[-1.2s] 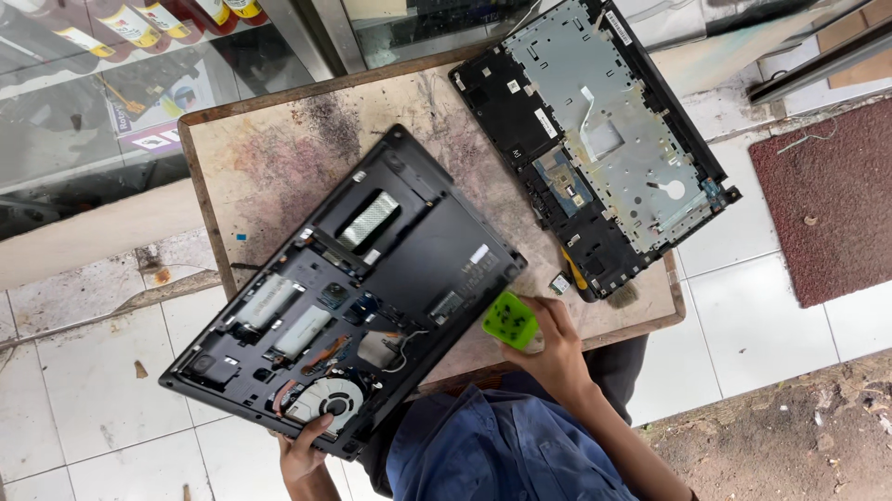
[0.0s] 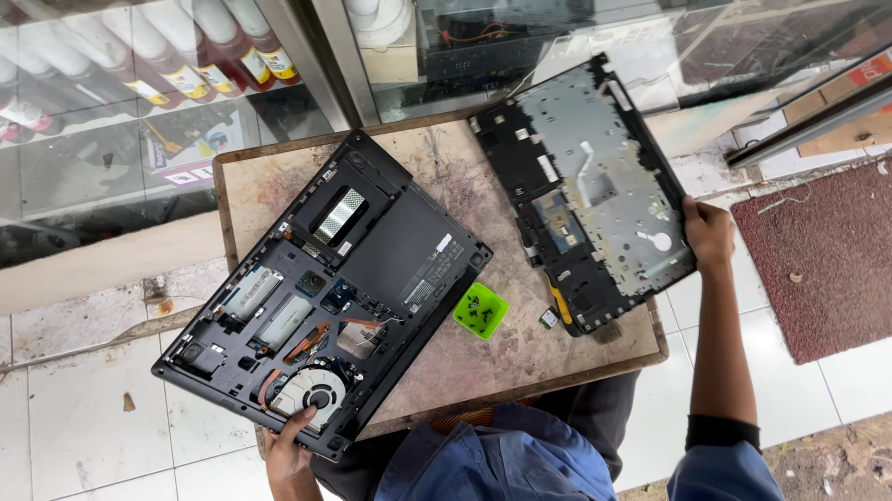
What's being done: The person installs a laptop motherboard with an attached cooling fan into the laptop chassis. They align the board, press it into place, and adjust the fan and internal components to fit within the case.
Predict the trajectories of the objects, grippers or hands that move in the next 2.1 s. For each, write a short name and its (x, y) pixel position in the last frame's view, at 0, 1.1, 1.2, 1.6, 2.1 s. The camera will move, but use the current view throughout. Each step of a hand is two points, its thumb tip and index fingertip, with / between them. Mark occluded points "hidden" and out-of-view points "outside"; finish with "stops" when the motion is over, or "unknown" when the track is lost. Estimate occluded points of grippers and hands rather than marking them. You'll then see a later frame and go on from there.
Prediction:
laptop palmrest with metal plate: (588, 193) (576, 180) stops
left hand: (316, 418)/(279, 394) (316, 417)/(300, 405) (317, 415)/(305, 406) (319, 414)/(281, 385) (320, 415)/(284, 388)
right hand: (689, 204)/(687, 213) (670, 200)/(668, 214) (669, 200)/(665, 220) (612, 210)/(622, 194) (536, 297)/(501, 247)

